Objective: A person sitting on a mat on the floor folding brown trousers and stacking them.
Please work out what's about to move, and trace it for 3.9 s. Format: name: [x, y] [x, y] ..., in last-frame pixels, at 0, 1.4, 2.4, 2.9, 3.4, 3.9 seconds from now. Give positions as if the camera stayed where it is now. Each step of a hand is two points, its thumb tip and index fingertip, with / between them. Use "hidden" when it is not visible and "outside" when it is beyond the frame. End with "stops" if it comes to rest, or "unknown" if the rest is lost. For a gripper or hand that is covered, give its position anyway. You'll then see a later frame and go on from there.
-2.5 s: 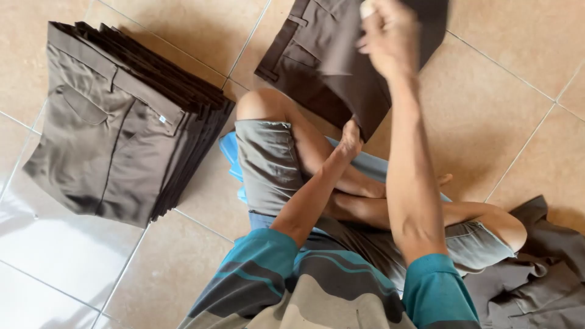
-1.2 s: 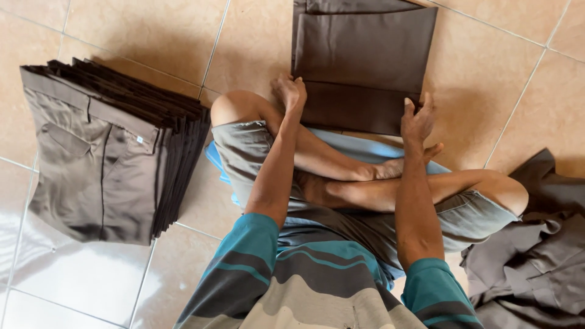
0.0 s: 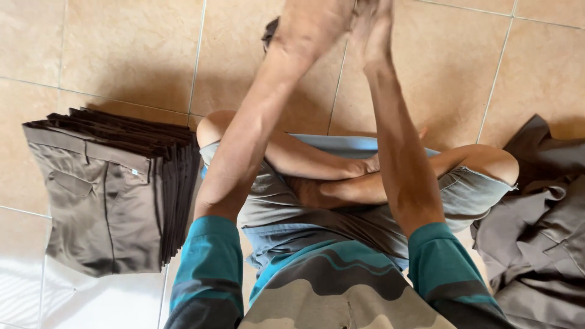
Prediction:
folded brown trousers: [272, 33] [354, 56] [335, 60] [335, 45] [334, 51] [326, 63]
left hand: [340, 12]/[346, 14] [284, 67]/[277, 65] [284, 79]/[276, 71] [279, 39]/[266, 22] [300, 90]/[276, 71] [274, 98]/[254, 79]
right hand: [388, 12]/[367, 1] [383, 95]/[396, 98] [373, 75]/[393, 55] [367, 77]/[386, 59] [367, 82]/[386, 63] [378, 102]/[391, 97]

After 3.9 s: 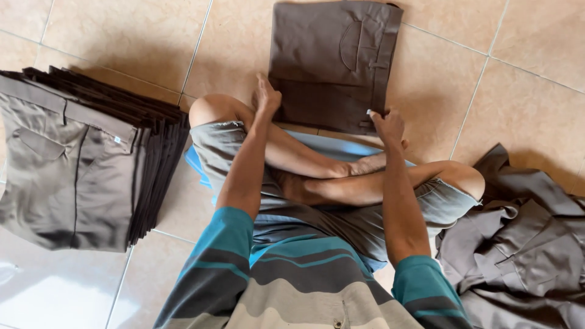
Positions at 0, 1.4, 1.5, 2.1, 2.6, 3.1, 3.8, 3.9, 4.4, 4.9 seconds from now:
folded brown trousers: [332, 67] [335, 81] [335, 81] [335, 81] [335, 81] [335, 80] [336, 82] stops
left hand: [274, 94]/[258, 73] [277, 95]/[287, 64] [277, 93]/[287, 64] [284, 81]/[283, 56] [286, 83]/[282, 60] [284, 62]/[265, 48] [292, 67]/[272, 58] [292, 68]/[271, 57] [295, 70]/[274, 64] [294, 74]/[276, 67]
right hand: [372, 113]/[383, 110] [363, 110]/[382, 99] [363, 109]/[382, 98] [367, 104]/[386, 92] [363, 107]/[380, 94] [376, 96]/[394, 98] [376, 89]/[386, 99] [376, 90]/[389, 99] [383, 92]/[392, 100] [380, 95]/[392, 101]

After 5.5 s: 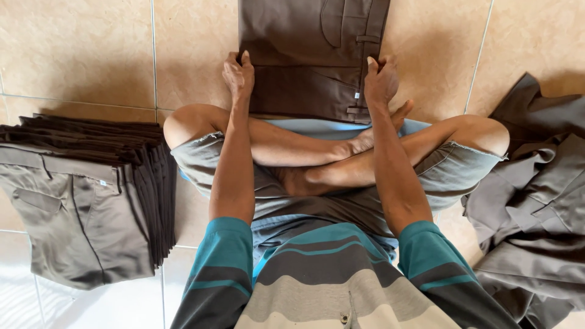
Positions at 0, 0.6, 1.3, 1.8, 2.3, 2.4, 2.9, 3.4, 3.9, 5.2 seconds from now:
folded brown trousers: [311, 55] [310, 57] [310, 54] [310, 54] [310, 54] [310, 54] [310, 50] [298, 46] [134, 88] [81, 231]
left hand: [246, 52]/[243, 58] [246, 53]/[242, 60] [262, 58]/[250, 38] [262, 58]/[251, 38] [262, 59]/[249, 38] [262, 59]/[243, 37] [257, 56]/[238, 50] [240, 53]/[227, 43] [79, 128]/[61, 140] [86, 277]/[99, 284]
right hand: [373, 57]/[380, 64] [373, 59]/[379, 66] [347, 65]/[372, 43] [347, 66]/[368, 43] [353, 62]/[371, 43] [357, 60]/[376, 43] [362, 60]/[377, 52] [354, 34]/[360, 32] [198, 11]/[203, 9] [76, 173]/[72, 164]

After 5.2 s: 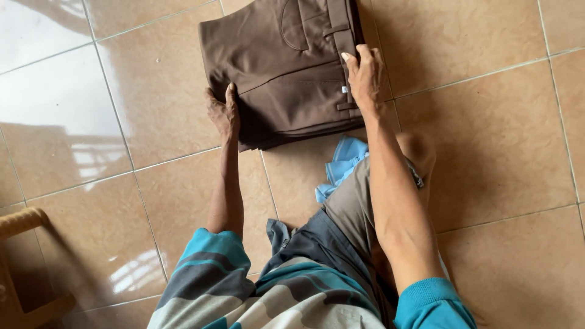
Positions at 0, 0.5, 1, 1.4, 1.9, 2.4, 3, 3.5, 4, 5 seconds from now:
folded brown trousers: [283, 69] [304, 74] stops
brown trousers with pink label: outside outside outside outside outside outside outside outside [539, 288] [521, 228]
left hand: [230, 84]/[219, 94] [251, 97]/[231, 70] [464, 132]/[460, 96] [579, 323]/outside outside outside outside outside [570, 196]/[564, 181] [495, 168]/[464, 150]
right hand: [349, 55]/[357, 49] [384, 77]/[395, 78] [539, 247]/[566, 256] outside outside outside outside outside [529, 248]/[578, 249] [487, 241]/[534, 242]

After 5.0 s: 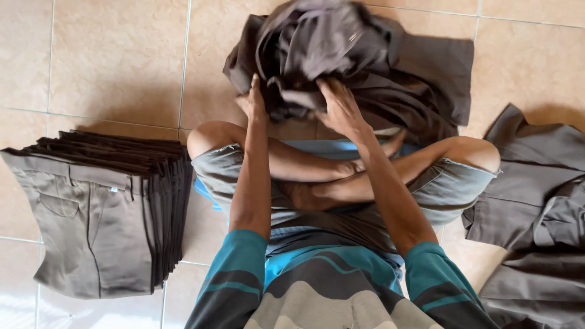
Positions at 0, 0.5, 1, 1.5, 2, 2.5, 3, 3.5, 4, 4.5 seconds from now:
brown trousers with pink label: [334, 62] [332, 62] [302, 66] [340, 87] [315, 82] [321, 85] [321, 94] [325, 93] [332, 102] [327, 96]
left hand: [259, 74]/[244, 88] [263, 73]/[248, 84] [291, 95]/[259, 80] [273, 97]/[285, 71] [307, 86]/[284, 83] [370, 115]/[374, 110] [288, 106]/[268, 83] [307, 117]/[309, 106] [315, 117]/[307, 120] [354, 161]/[349, 103]
right hand: [315, 108]/[321, 73] [367, 91]/[372, 80] [289, 142]/[293, 127] [351, 109]/[355, 95] [329, 126]/[341, 101] [403, 122]/[379, 104] [394, 90]/[388, 85] [380, 101]/[376, 99] [364, 121]/[371, 109] [368, 140]/[363, 129]

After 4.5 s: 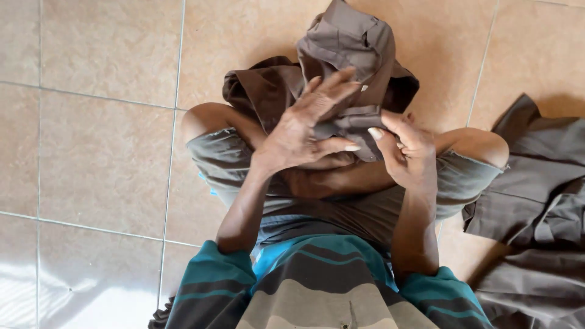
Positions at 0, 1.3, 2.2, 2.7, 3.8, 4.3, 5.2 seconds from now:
brown trousers with pink label: [334, 78] [312, 73] [335, 86] [314, 88] [328, 68] [339, 77] [349, 66]
left hand: [358, 149]/[357, 86] outside/[191, 21] [374, 97]/[381, 79] [345, 112]/[357, 88] unknown
right hand: [374, 127]/[370, 115] [370, 120]/[360, 103] [380, 118]/[382, 106] [359, 109]/[360, 99] [316, 117]/[307, 99] [381, 112]/[383, 104] [345, 104]/[351, 90]

